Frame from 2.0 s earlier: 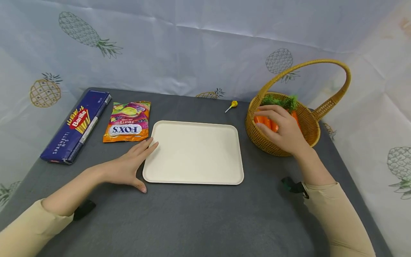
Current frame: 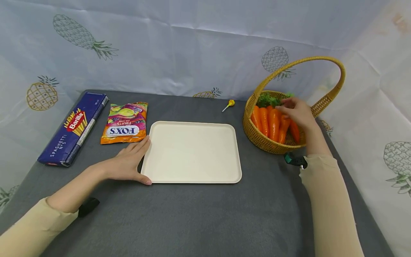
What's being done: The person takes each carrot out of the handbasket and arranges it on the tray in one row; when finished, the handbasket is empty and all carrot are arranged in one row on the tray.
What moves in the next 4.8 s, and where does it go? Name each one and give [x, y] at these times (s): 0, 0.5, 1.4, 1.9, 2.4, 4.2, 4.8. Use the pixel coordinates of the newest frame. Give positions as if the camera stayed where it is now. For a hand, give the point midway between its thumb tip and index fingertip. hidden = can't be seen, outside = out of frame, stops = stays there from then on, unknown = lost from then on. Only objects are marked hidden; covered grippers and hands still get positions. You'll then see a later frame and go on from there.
orange carrot with green top: [274, 123] [274, 123] [274, 124] [275, 123] [279, 118] [251, 126] [239, 129]
right hand: [280, 103] [277, 108] [275, 109] [276, 108] [284, 98] [260, 107] [245, 109]

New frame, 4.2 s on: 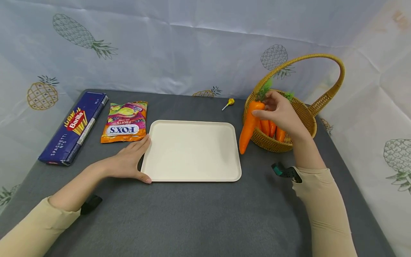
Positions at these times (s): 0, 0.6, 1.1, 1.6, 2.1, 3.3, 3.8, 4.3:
orange carrot with green top: [250, 124] [238, 127] [221, 132] [207, 136] [195, 141] [183, 137] [174, 140] [165, 142]
right hand: [259, 105] [244, 107] [224, 114] [209, 119] [195, 125] [186, 117] [177, 121] [167, 123]

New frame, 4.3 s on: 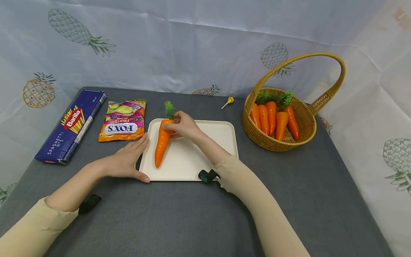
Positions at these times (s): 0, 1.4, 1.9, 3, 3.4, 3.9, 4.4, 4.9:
orange carrot with green top: [164, 141] [155, 144] stops
right hand: [166, 122] [159, 126] [159, 127] [159, 126] [162, 124] [165, 115] [174, 104] [203, 84]

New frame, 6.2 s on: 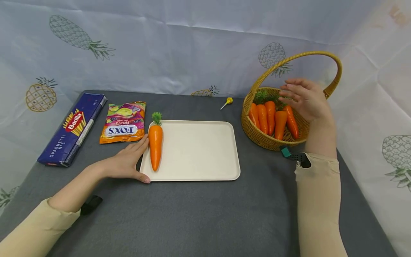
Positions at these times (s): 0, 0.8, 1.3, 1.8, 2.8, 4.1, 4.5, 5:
orange carrot with green top: [281, 124] [281, 124] [281, 124] [280, 123] [281, 121] [265, 117] [254, 124] [244, 130]
right hand: [289, 82] [289, 104] [288, 110] [285, 114] [286, 113] [271, 103] [259, 110] [250, 115]

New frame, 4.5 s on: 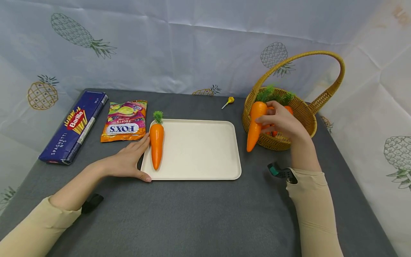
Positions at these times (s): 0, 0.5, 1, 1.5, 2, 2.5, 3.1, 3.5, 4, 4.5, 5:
orange carrot with green top: [256, 124] [245, 130] [233, 135] [222, 138] [210, 141] [200, 143] [188, 145] [180, 145] [172, 145] stops
right hand: [261, 110] [251, 115] [236, 122] [223, 127] [211, 128] [200, 131] [186, 133] [179, 132] [171, 134] stops

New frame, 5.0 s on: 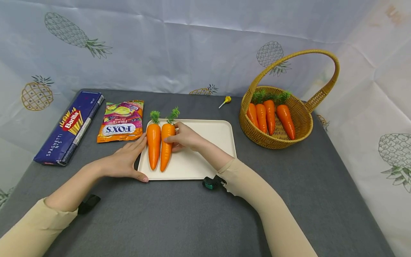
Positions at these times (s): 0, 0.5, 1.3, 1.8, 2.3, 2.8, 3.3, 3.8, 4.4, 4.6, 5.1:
right hand: [165, 135] [166, 134] [171, 130] [174, 124] [177, 119] [193, 107] [232, 89] [258, 84] [265, 91] [262, 96] [255, 103]

